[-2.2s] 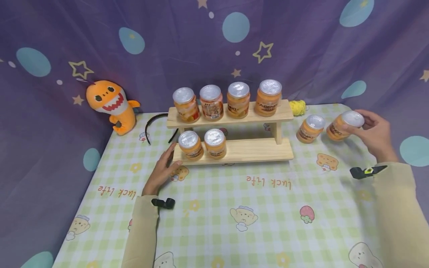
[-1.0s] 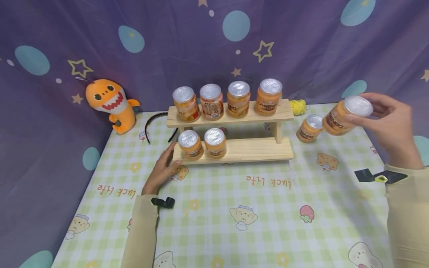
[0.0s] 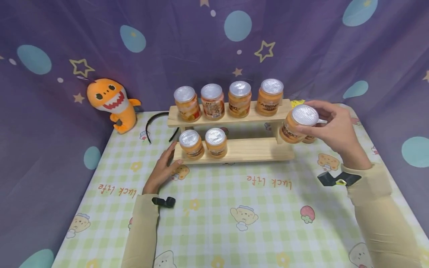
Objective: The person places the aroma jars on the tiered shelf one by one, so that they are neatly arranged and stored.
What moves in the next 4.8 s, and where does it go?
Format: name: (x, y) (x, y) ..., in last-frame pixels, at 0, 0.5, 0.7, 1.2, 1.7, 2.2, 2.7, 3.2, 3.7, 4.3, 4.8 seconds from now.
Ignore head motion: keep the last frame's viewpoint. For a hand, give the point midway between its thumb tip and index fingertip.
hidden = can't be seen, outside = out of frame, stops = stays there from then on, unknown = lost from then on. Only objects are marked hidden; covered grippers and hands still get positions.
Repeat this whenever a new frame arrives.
orange aroma jar with silver lid: (298, 124) (278, 131) (272, 132) (256, 135) (245, 139) (242, 141) stops
right hand: (295, 117) (273, 124) (267, 125) (251, 130) (238, 134) (234, 136) (235, 135) (252, 126) (283, 112) (323, 104) (317, 113)

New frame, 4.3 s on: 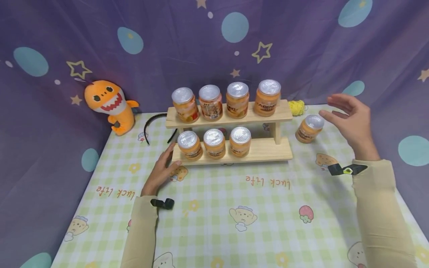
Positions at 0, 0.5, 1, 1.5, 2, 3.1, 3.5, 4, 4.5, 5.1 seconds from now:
orange aroma jar with silver lid: (310, 129) (310, 129) (310, 129) (309, 129) (309, 129) (324, 124) (323, 121) (307, 124) (287, 129) (273, 137)
right hand: (320, 104) (314, 113) (310, 118) (307, 121) (308, 121) (323, 116) (322, 112) (305, 115) (284, 121) (267, 130)

